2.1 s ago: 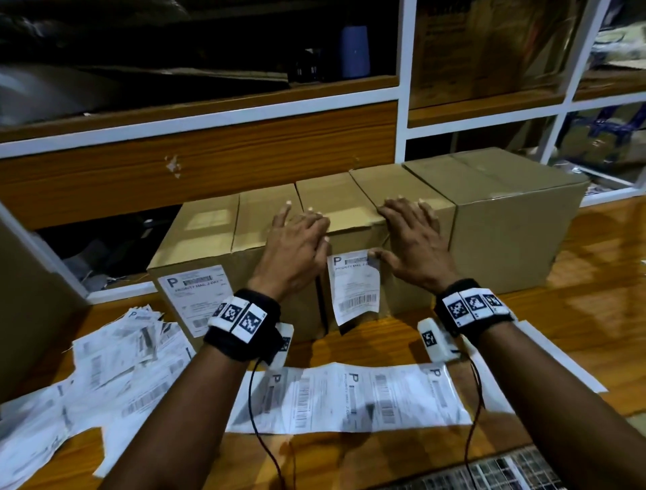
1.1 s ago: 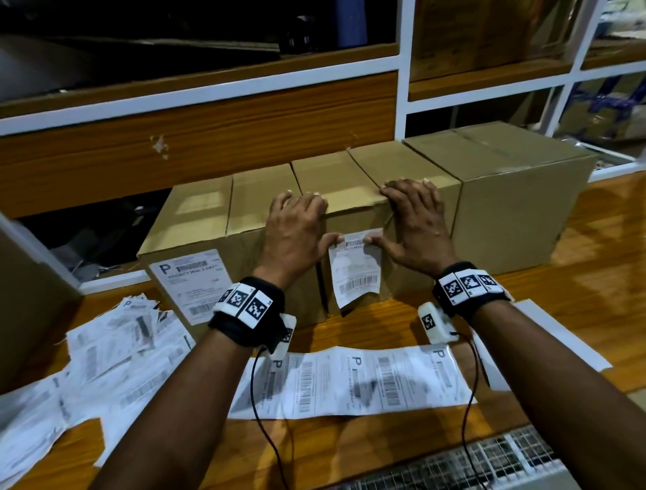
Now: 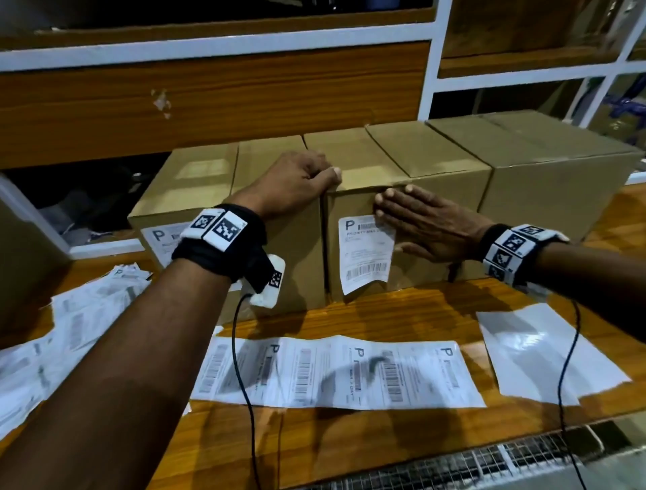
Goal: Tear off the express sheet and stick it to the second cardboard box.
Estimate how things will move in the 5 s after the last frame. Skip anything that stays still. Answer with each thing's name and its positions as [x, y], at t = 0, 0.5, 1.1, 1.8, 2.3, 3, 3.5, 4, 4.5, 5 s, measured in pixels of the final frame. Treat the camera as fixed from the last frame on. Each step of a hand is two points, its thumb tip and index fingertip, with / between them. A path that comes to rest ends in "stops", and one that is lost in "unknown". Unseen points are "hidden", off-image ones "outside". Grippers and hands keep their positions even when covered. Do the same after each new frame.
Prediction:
left hand: [340, 172]/[332, 192] [342, 179]/[333, 188] [340, 178]/[334, 185] [338, 176]/[332, 182] [338, 175]/[333, 179] [338, 173]/[334, 186] [361, 228]/[336, 190] [349, 215]/[335, 187] [346, 207]/[337, 183] [344, 182]/[336, 184]
right hand: [397, 242]/[380, 203] [385, 267]/[361, 234] [383, 288]/[358, 258] [366, 303]/[340, 284] [370, 302]/[343, 287] [417, 277]/[402, 257] [396, 230]/[459, 230] [385, 211]/[455, 224] [377, 223]/[417, 250] [349, 225]/[381, 249]

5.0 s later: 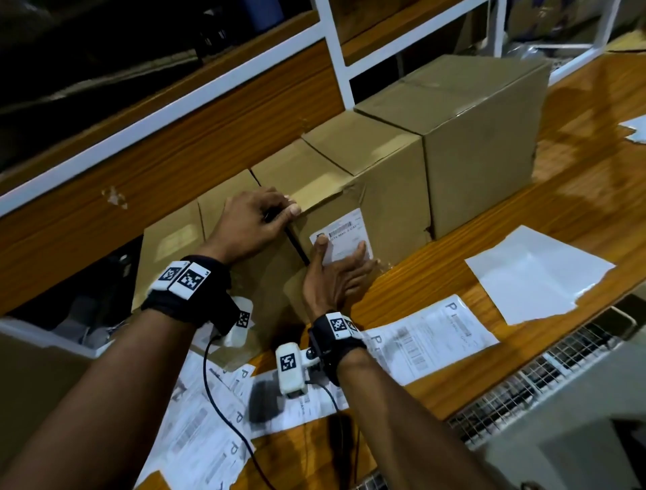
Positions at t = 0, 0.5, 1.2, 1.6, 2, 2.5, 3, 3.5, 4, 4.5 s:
cardboard box with shipping label: [214, 271] [214, 271] [214, 271] [214, 271] [214, 271] [214, 271] [180, 301] [175, 307] stops
cardboard box with torn edge: [351, 197] [351, 197] [351, 197] [351, 197] [351, 197] [345, 197] [316, 218] stops
darker taped cardboard box: [464, 136] [464, 136] [464, 136] [464, 136] [464, 136] [464, 136] [464, 136] [464, 136] [458, 136] [448, 147]
white shipping label: [341, 245] [343, 245] [342, 243] [343, 245] [307, 271] stops
left hand: [298, 207]/[294, 209] [297, 208]/[293, 210] [283, 196]/[292, 208] [286, 197]/[291, 211] [291, 211]/[293, 206] [306, 215]/[294, 211] [266, 239]/[256, 237] [262, 251]/[244, 226] [318, 218]/[302, 197] [417, 156]/[406, 132]
right hand: [321, 238]/[360, 242] [338, 271]/[363, 279] [338, 241]/[369, 237] [338, 266]/[365, 272] [337, 255]/[346, 254] [407, 174]/[385, 132] [367, 195]/[350, 153] [375, 174]/[375, 132] [482, 77]/[520, 66] [473, 96]/[496, 86]

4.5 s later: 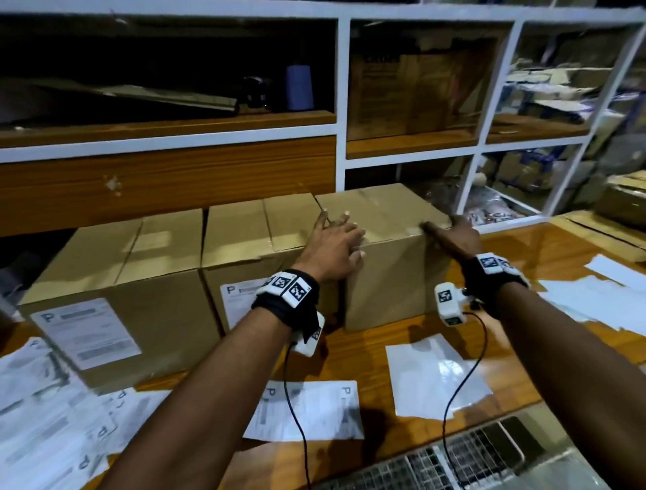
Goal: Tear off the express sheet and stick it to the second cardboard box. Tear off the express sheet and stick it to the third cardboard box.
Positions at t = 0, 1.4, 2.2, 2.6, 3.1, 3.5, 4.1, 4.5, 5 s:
long strip of shipping labels: [278, 409] [231, 412] [224, 410] [247, 416] stops
white shipping label: hidden hidden [55, 442] [49, 448] [35, 448] [73, 409] [221, 356] [270, 342] [291, 363]
left hand: [366, 250]/[365, 228] [138, 393]/[132, 401] [24, 452]/outside [26, 465]/outside outside outside [181, 363]/[184, 360] [233, 351]/[224, 340] [263, 323]/[269, 322]
right hand: [424, 221]/[445, 220] [264, 391]/[268, 371] [220, 423]/[217, 391] [81, 457]/[100, 431] [60, 442]/[82, 423] [103, 399]/[106, 404] [243, 335]/[247, 327] [300, 318]/[299, 322] [299, 323]/[300, 320]

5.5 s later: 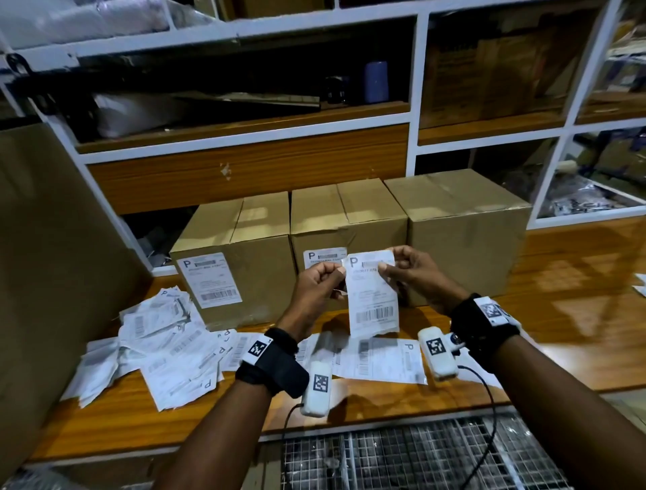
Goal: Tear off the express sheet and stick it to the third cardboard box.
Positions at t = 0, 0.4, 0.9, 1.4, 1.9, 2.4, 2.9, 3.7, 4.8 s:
white shipping label: [371, 294] [384, 293] [353, 294] [352, 286] [406, 287] [587, 288] [606, 313] [486, 308] [459, 293]
glossy white backing paper: hidden hidden hidden hidden [374, 286] [463, 314] [480, 347] [480, 360] [480, 360]
left hand: [342, 270]/[348, 274] [341, 265]/[348, 269] [341, 263]/[347, 269] [341, 263]/[348, 272] [357, 276]/[363, 280] [423, 301]/[430, 304] [447, 325]/[451, 331] [443, 258]/[459, 274] [433, 252]/[432, 262]
right hand: [381, 267]/[382, 257] [381, 260]/[376, 256] [363, 258]/[357, 266] [358, 264]/[355, 271] [426, 274]/[424, 278] outside [636, 299]/[640, 304] [493, 271]/[489, 268] [479, 255]/[481, 256]

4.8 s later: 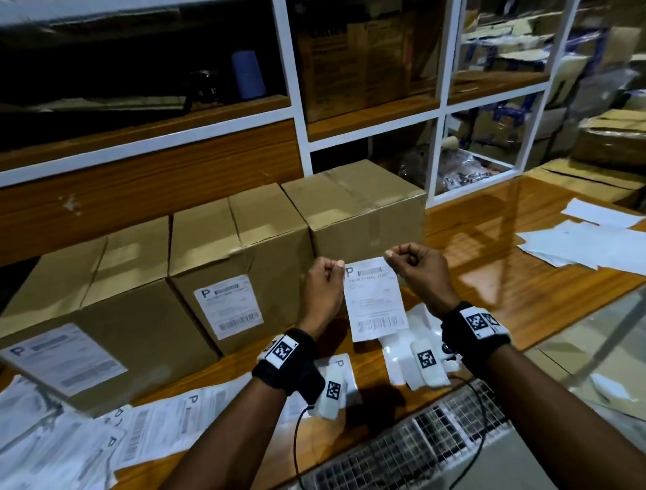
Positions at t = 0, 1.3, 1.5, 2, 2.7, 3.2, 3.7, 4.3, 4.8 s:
white shipping label: [374, 299] [354, 260] [354, 259] [354, 260] [353, 260] [355, 260] [350, 258] [356, 259] [348, 252]
left hand: [340, 261]/[341, 273] [327, 241]/[322, 240] [328, 241]/[322, 240] [328, 240]/[322, 244] [326, 237]/[321, 223] [342, 231]/[323, 234] [324, 235]/[324, 227] [310, 217]/[320, 217] [309, 221]/[318, 220]
right hand: [386, 255]/[388, 255] [366, 226]/[370, 226] [366, 227]/[370, 226] [364, 226]/[370, 226] [363, 225]/[372, 207] [370, 219]/[370, 211] [381, 223]/[389, 202] [326, 231]/[353, 221] [345, 258]/[368, 258]

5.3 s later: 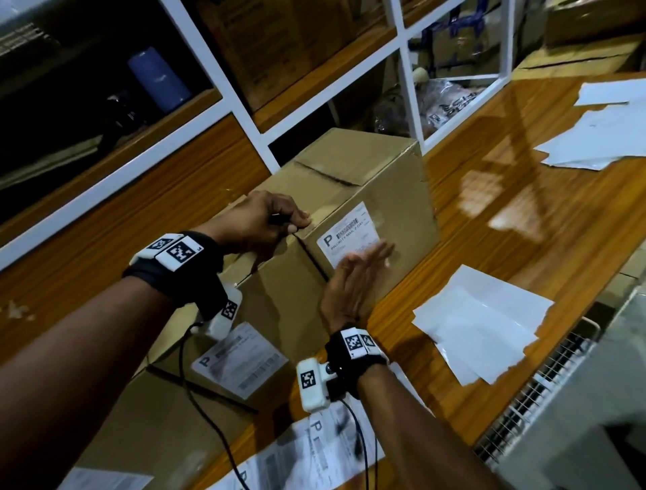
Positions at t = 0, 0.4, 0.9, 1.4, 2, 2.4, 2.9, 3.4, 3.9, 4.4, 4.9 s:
left hand: [293, 228]/[303, 225] [293, 227]/[305, 225] [297, 226]/[306, 220] [296, 233]/[304, 226] [294, 235]/[304, 227] [295, 236]/[305, 227] [294, 237]/[304, 228] [296, 236]/[304, 228] [296, 236]/[304, 228] [286, 236]/[302, 230] [310, 235]/[298, 237]
right hand: [358, 255]/[387, 242] [357, 264]/[385, 254] [361, 270]/[394, 267] [342, 254]/[369, 238] [326, 225]/[359, 207] [318, 239]/[351, 214] [318, 237]/[348, 213] [363, 259]/[391, 248] [328, 286]/[365, 280] [291, 255]/[323, 227] [328, 289]/[354, 266]

